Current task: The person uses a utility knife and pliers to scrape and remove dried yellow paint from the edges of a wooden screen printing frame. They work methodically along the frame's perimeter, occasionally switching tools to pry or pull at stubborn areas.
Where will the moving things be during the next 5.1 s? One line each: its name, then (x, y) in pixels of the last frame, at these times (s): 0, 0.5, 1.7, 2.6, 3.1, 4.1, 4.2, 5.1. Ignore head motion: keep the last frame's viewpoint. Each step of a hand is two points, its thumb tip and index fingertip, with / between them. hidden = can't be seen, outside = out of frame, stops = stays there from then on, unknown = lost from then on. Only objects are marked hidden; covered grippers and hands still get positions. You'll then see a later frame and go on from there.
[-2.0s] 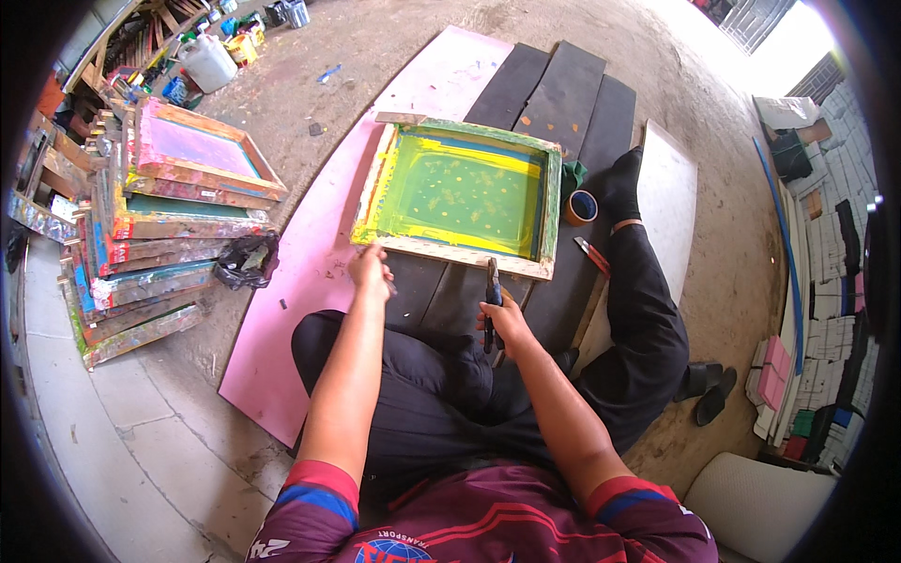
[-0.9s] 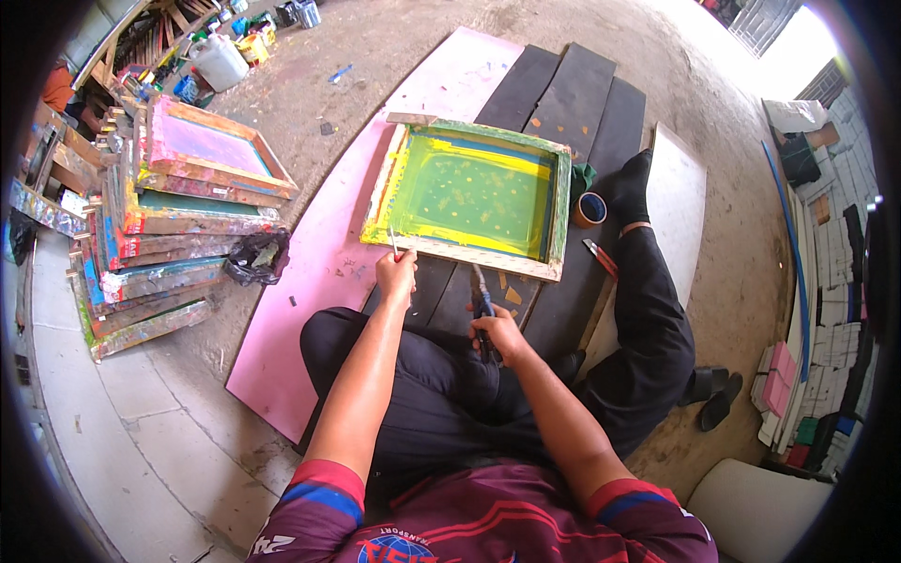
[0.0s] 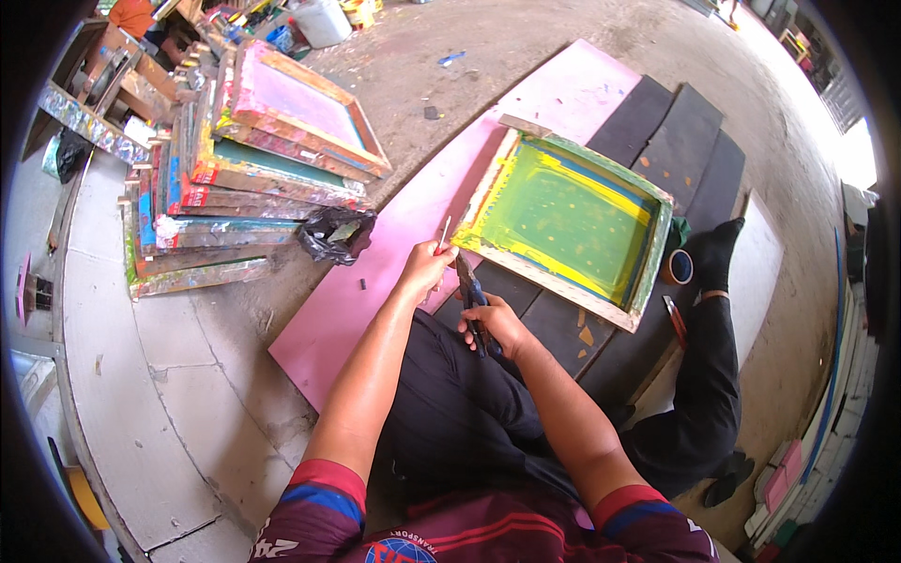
dark-handled pliers: (473, 298) (479, 294) (525, 324) (568, 337) (568, 333) (549, 341) (547, 340) (562, 323)
thin red-handled screwdriver: (441, 246) (432, 237) hidden (478, 257) (525, 288) (532, 287) (530, 286) (408, 256)
left hand: (455, 248)/(455, 257) (446, 241)/(436, 245) (512, 249)/(511, 249) (486, 254)/(482, 264) (530, 291)/(525, 307) (542, 292)/(536, 297) (540, 289)/(532, 295) (418, 245)/(420, 259)
right hand: (466, 312)/(459, 303) (474, 311)/(469, 300) (516, 339)/(510, 323) (557, 346)/(560, 337) (552, 340)/(558, 333) (540, 361)/(534, 342) (540, 355)/(534, 340) (549, 326)/(550, 325)

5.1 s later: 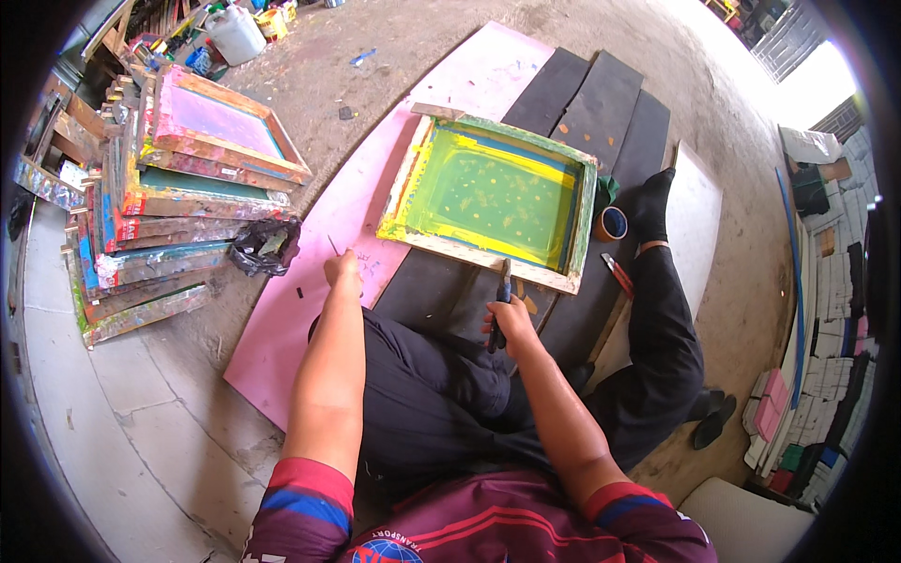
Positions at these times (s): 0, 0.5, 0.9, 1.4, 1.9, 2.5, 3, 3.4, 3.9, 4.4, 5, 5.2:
dark-handled pliers: (503, 298) (503, 299) (502, 301) (505, 299) (503, 306) (403, 281) (395, 265) (389, 264) (408, 276) (504, 299) stops
thin red-handled screwdriver: (341, 259) (369, 245) (428, 257) (435, 259) (436, 261) (357, 238) (349, 233) (341, 242) (333, 244) (407, 249) (441, 266) (443, 267)
left hand: (348, 247)/(353, 260) (384, 238)/(384, 252) (446, 263)/(441, 272) (449, 264)/(444, 277) (450, 264)/(446, 276) (373, 243)/(377, 244) (357, 230)/(368, 237) (355, 236)/(358, 249) (344, 235)/(349, 247) (420, 250)/(417, 261) (451, 272)/(443, 283) (453, 271)/(444, 282)
right hand: (489, 303)/(491, 302) (492, 309)/(489, 297) (487, 313)/(492, 302) (492, 309)/(495, 300) (499, 324)/(486, 297) (412, 299)/(396, 285) (401, 288)/(395, 273) (396, 288)/(387, 254) (410, 298)/(404, 272) (491, 314)/(495, 308) stops

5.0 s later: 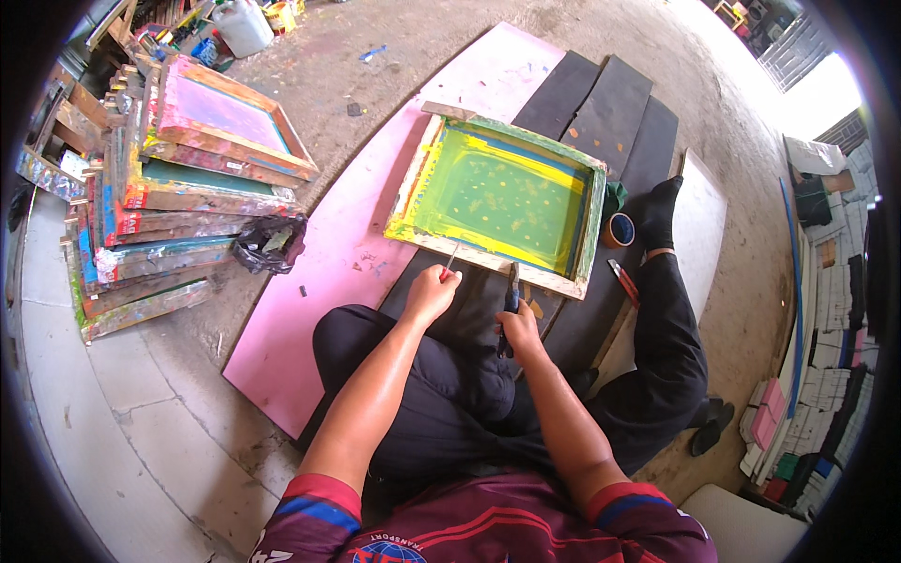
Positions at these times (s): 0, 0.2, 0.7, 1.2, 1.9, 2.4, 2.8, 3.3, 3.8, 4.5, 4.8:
dark-handled pliers: (511, 301) (510, 302) (508, 306) (484, 315) (502, 305) (502, 306) (488, 310) (486, 306) (489, 298) (491, 304) (478, 305)
thin red-handled screwdriver: (448, 267) (450, 269) (453, 269) (452, 261) (356, 258) (381, 251) (428, 252) (424, 246) (360, 251) (414, 246) (443, 254)
left hand: (458, 274)/(449, 285) (459, 273)/(450, 283) (463, 275)/(458, 284) (462, 265)/(458, 275) (357, 242)/(369, 251) (387, 237)/(395, 249) (445, 253)/(445, 259) (439, 247)/(437, 256) (366, 236)/(374, 247) (433, 247)/(432, 253) (458, 258)/(456, 267)
right hand: (497, 313)/(500, 305) (497, 314)/(500, 307) (498, 324)/(490, 309) (479, 332)/(473, 319) (489, 312)/(492, 311) (493, 320)/(489, 311) (482, 330)/(471, 313) (476, 321)/(476, 312) (477, 313)/(478, 308) (486, 319)/(473, 307) (476, 325)/(460, 312)

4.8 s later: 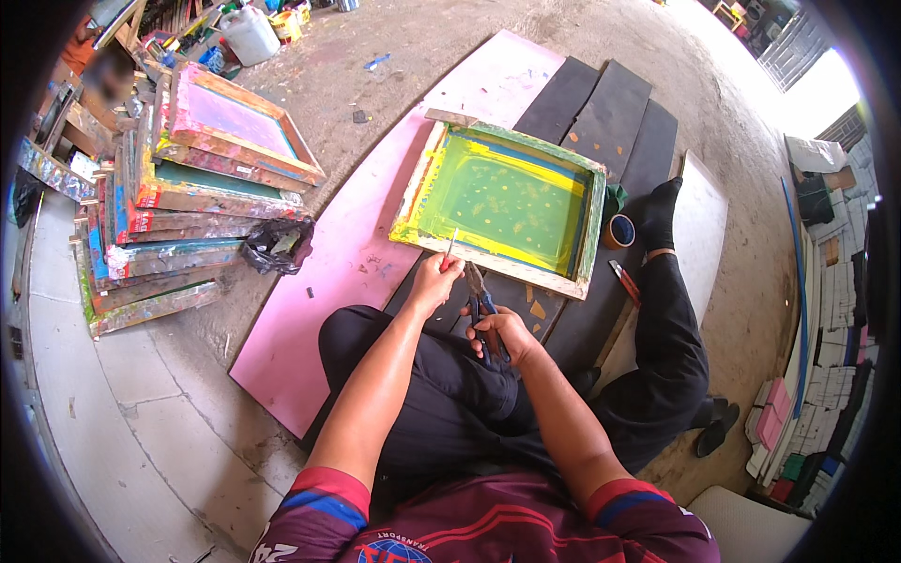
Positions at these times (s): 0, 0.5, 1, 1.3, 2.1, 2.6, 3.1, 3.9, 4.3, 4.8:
thin red-handled screwdriver: (448, 256) (424, 247) (358, 255) (364, 253) (440, 251) (395, 244) (362, 252) (381, 251) (387, 243) (394, 241)
left hand: (462, 260)/(460, 269) (439, 247)/(439, 255) (365, 239)/(372, 248) (366, 238)/(374, 250) (455, 254)/(453, 258) (408, 238)/(410, 251) (367, 237)/(372, 249) (392, 240)/(395, 252) (399, 234)/(403, 247) (408, 234)/(410, 245)
right hand: (479, 325)/(464, 312) (486, 314)/(485, 309) (484, 304)/(485, 302) (483, 309)/(485, 304) (469, 317)/(458, 305) (473, 304)/(473, 302) (468, 297)/(470, 297) (481, 312)/(475, 301) (472, 295)/(474, 293) (467, 295)/(470, 289)

